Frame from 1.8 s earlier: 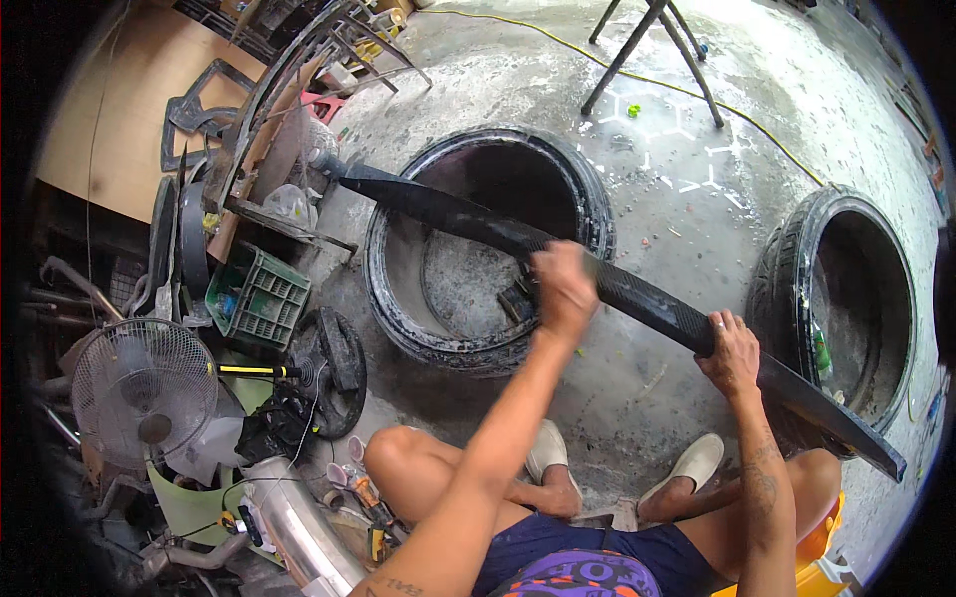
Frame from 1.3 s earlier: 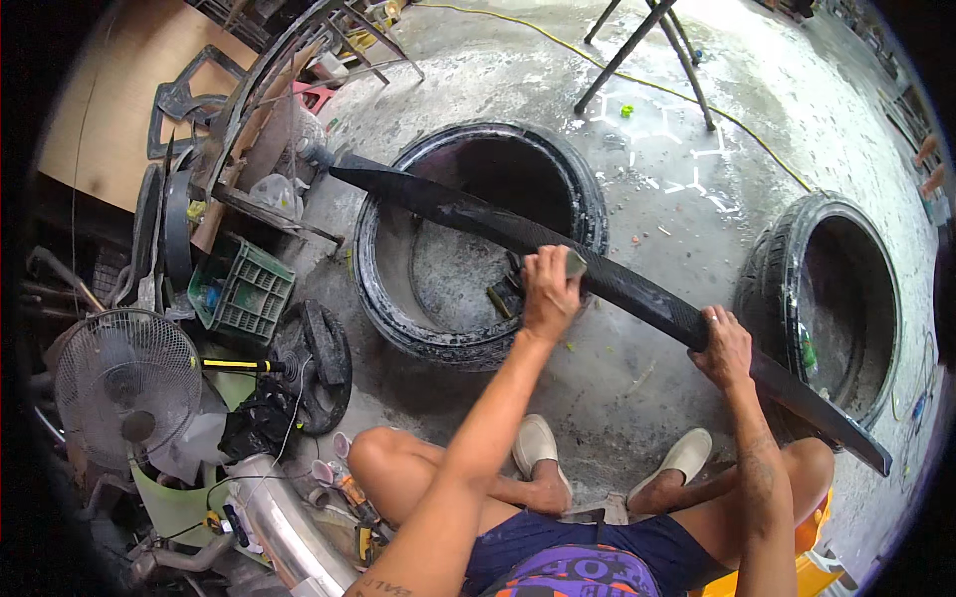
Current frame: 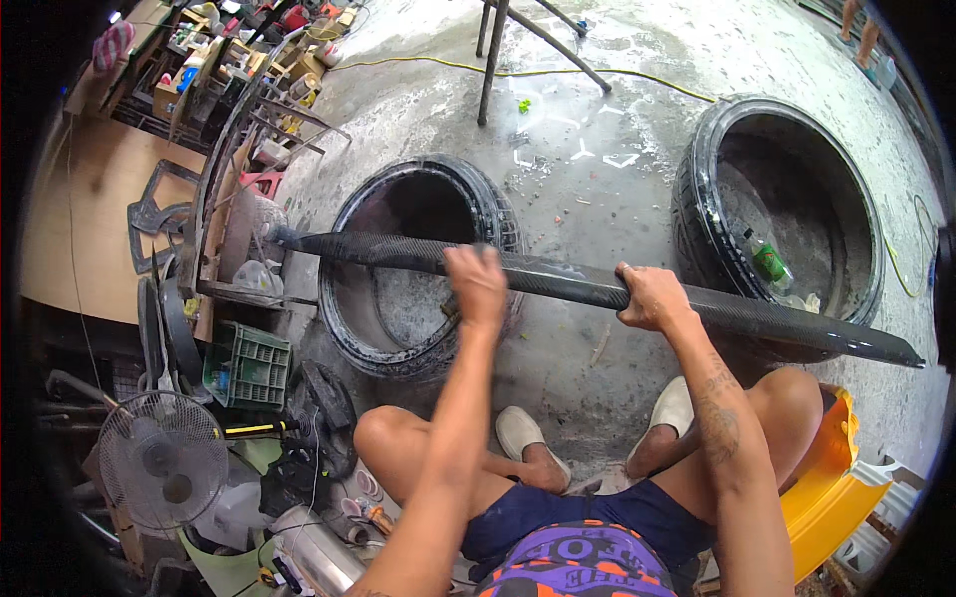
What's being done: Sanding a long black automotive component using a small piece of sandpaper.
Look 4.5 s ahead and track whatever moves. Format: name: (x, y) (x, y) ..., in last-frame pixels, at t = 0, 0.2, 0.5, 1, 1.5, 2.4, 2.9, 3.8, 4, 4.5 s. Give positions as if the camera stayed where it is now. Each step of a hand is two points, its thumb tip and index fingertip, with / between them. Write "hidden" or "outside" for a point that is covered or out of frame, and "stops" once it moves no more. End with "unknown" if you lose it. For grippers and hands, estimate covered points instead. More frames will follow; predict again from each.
long black carbon-fiber spoiler: (583, 285) (594, 285) (598, 289) (586, 280) (624, 280) (630, 288) (599, 285) (637, 268) stops
small piece of sandpaper: (481, 251) (578, 276) (607, 289) (515, 262) (591, 263) (616, 280) (517, 259) (572, 229) (665, 251) (603, 235)
left hand: (492, 248)/(484, 255) (580, 274)/(566, 273) (597, 284)/(586, 280) (522, 258)/(511, 255) (594, 264)/(585, 263) (622, 288)/(612, 285) (538, 262)/(528, 261) (582, 235)/(570, 228) (667, 258)/(657, 249) (609, 242)/(603, 234)
right hand: (627, 308)/(625, 280) (633, 309)/(631, 280) (633, 311)/(629, 283) (636, 306)/(633, 276) (669, 300)/(676, 283) (674, 310)/(675, 281) (668, 311)/(669, 277) (703, 296)/(704, 264) (706, 293)/(711, 268) (702, 301)/(717, 278)

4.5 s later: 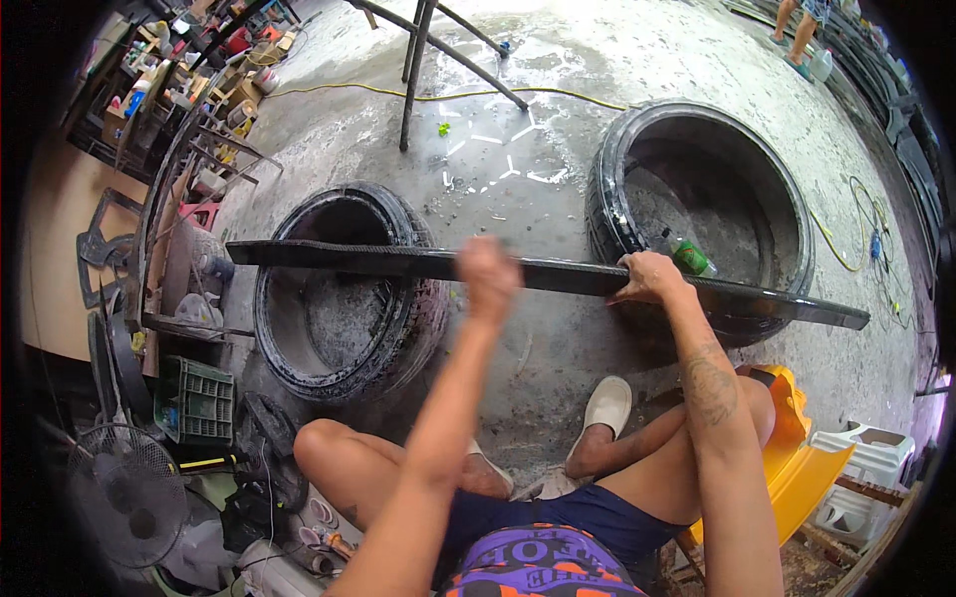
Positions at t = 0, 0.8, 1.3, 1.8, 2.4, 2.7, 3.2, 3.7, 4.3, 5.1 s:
long black carbon-fiber spoiler: (550, 276) (549, 273) (531, 272) (559, 279) (555, 294) (543, 293) (507, 292) (549, 302) (517, 304) (478, 308)
small piece of sandpaper: (505, 248) (606, 275) (600, 272) (556, 274) (502, 277) (476, 273) (436, 292) (529, 292) (573, 297) (368, 312)
left hand: (510, 253)/(504, 246) (592, 279)/(584, 264) (598, 273)/(587, 264) (545, 280)/(538, 269) (510, 285)/(499, 283) (489, 277)/(474, 274) (454, 293)/(439, 293) (532, 298)/(517, 294) (571, 306)/(556, 294) (376, 309)/(359, 305)
right hand: (613, 299)/(627, 276) (616, 298)/(631, 277) (625, 296)/(630, 281) (622, 304)/(617, 266) (616, 322)/(618, 282) (617, 320)/(617, 281) (617, 305)/(606, 273) (607, 316)/(603, 282) (615, 314)/(612, 287) (589, 327)/(580, 264)

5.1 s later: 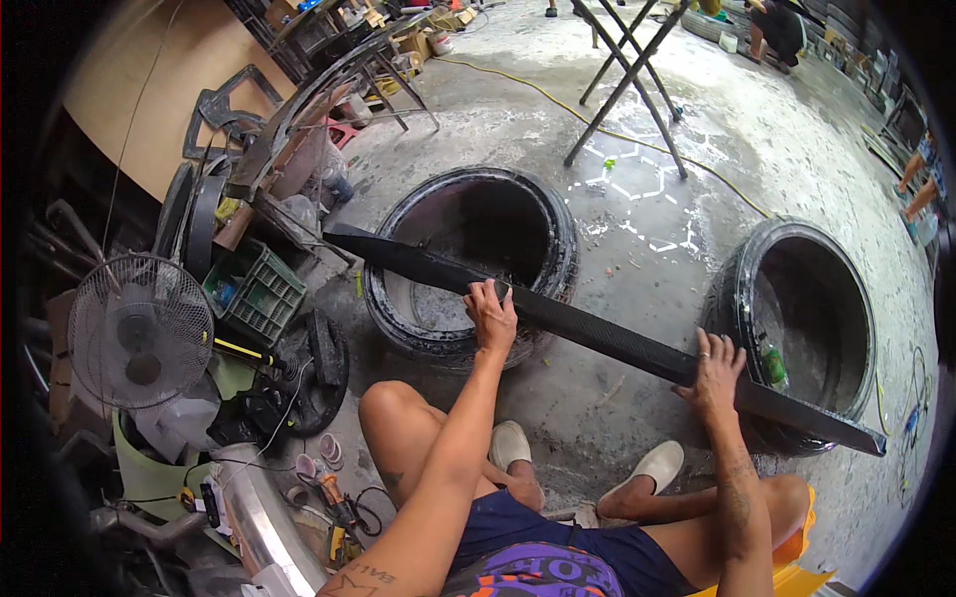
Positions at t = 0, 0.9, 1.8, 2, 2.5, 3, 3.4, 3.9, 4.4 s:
long black carbon-fiber spoiler: (600, 333) (593, 339) (571, 325) (579, 328) (575, 325) (564, 327) (560, 323) (567, 325) (585, 338)
small piece of sandpaper: (500, 291) (572, 320) (481, 284) (550, 313) (509, 301) (436, 279) (433, 279) (509, 300) (569, 332)
left hand: (510, 292)/(495, 282) (568, 323)/(557, 314) (494, 283)/(483, 282) (557, 316)/(542, 308) (515, 304)/(508, 291) (444, 275)/(434, 273) (454, 282)/(445, 278) (517, 305)/(509, 296) (563, 327)/(551, 318)
right hand: (683, 389)/(703, 332) (612, 367)/(620, 337) stops

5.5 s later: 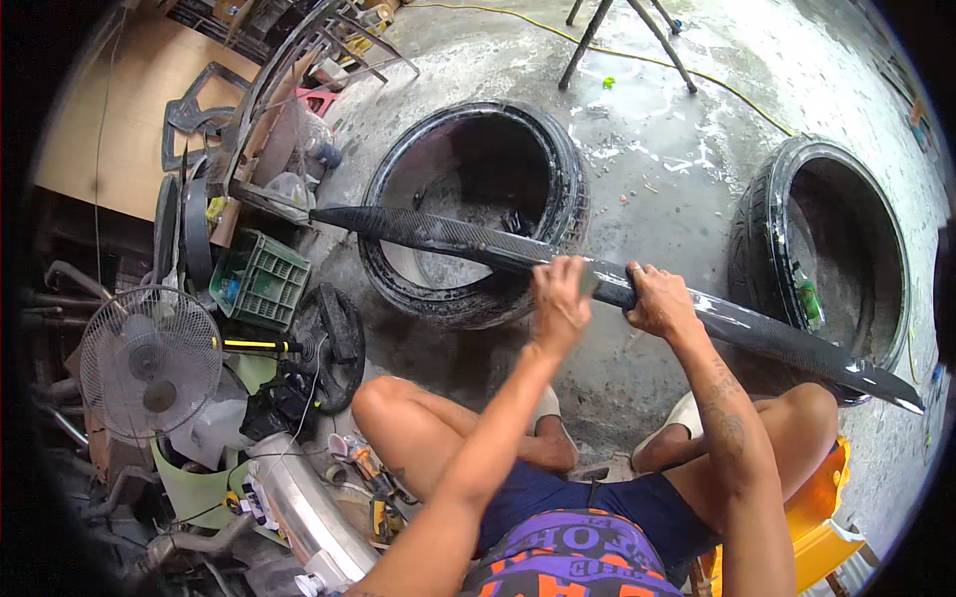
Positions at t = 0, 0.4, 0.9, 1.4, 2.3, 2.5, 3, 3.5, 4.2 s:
long black carbon-fiber spoiler: (603, 282) (605, 281) (596, 287) (598, 291) (617, 271) (617, 277) (636, 286) (640, 285) (606, 276)
small piece of sandpaper: (589, 281) (578, 273) (493, 247) (540, 264) (448, 235) (490, 237) (618, 273) (617, 264) (555, 245)
left hand: (577, 273)/(567, 258) (579, 274)/(570, 256) (499, 247)/(489, 238) (539, 263)/(532, 258) (456, 230)/(440, 221) (485, 236)/(473, 230) (611, 272)/(604, 262) (616, 274)/(612, 260) (560, 252)/(553, 242)
right hand: (634, 306)/(634, 272) (637, 310)/(635, 273) (632, 309)/(627, 275) (637, 305)/(633, 281) (679, 310)/(678, 268) (677, 302)/(675, 272) (684, 312)/(683, 282) (687, 307)/(686, 277) (697, 308)/(698, 284)

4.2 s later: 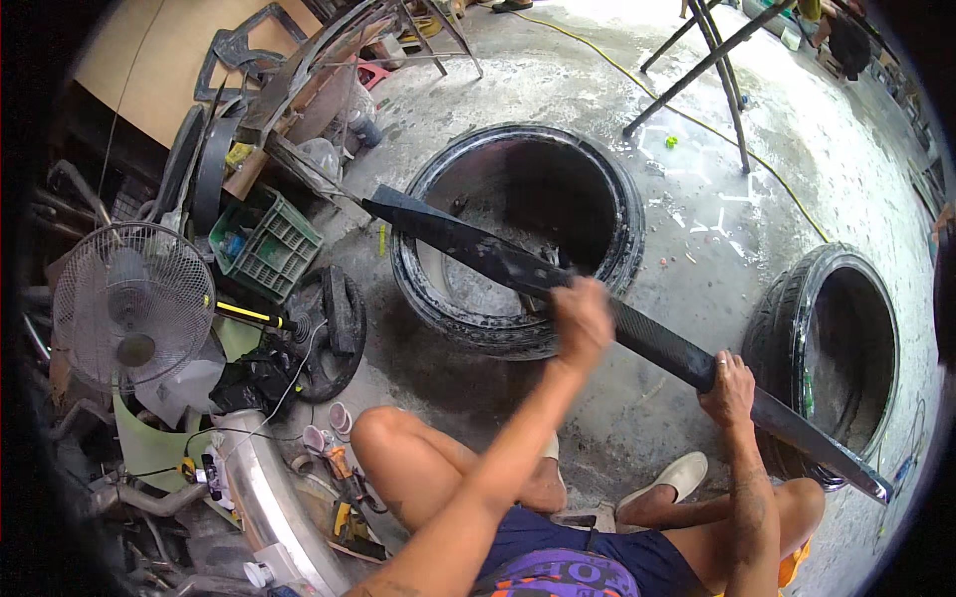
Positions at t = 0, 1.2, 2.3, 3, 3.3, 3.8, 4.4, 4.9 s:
long black carbon-fiber spoiler: (635, 333) (681, 327) (678, 343) (685, 347) (701, 363) (708, 362) (681, 350) (667, 342)
small piece of sandpaper: (602, 296) (608, 269) (634, 278) (606, 272) (721, 367) (729, 370) (627, 285) (601, 280)
left hand: (605, 303)/(601, 292) (617, 271)/(607, 257) (625, 286)/(619, 284) (612, 273)/(606, 266) (710, 359)/(708, 348) (714, 366)/(717, 353) (626, 292)/(623, 282) (604, 285)/(601, 273)
right hand: (712, 382)/(719, 360) (698, 362)/(699, 331) (686, 367)/(704, 345) (714, 387)/(735, 352) (708, 394)/(731, 373) (712, 387)/(734, 372) (715, 393)/(738, 376) (722, 398)/(745, 374)

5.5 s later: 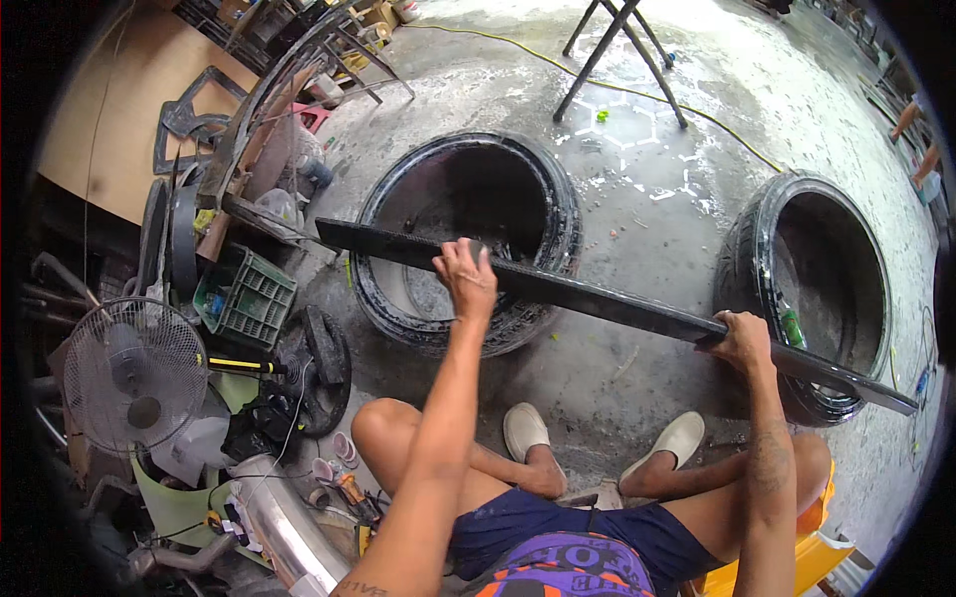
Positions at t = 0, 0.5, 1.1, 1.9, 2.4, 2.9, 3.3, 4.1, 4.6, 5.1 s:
long black carbon-fiber spoiler: (615, 306) (633, 312) (648, 315) (647, 314) (621, 314) (619, 338) (625, 345) (614, 331) (615, 317) (595, 320)
small piece of sandpaper: (475, 249) (540, 267) (584, 279) (532, 268) (503, 275) (541, 308) (536, 313) (525, 289) (449, 319) (480, 362)
left hand: (494, 252)/(487, 251) (545, 272)/(538, 263) (565, 283)/(563, 277) (558, 278)/(553, 274) (524, 283)/(518, 280) (556, 319)/(548, 317) (559, 322)/(553, 313) (532, 295)/(520, 290) (429, 303)/(438, 301) (459, 349)/(476, 344)
right hand: (700, 351)/(717, 323) (693, 350)/(712, 322) (680, 336)/(695, 318) (693, 345)/(708, 327) (698, 351)/(705, 323) (701, 371)/(698, 338) (699, 375)/(695, 346) (709, 360)/(705, 344) (711, 372)/(715, 313) (657, 359)/(647, 313)

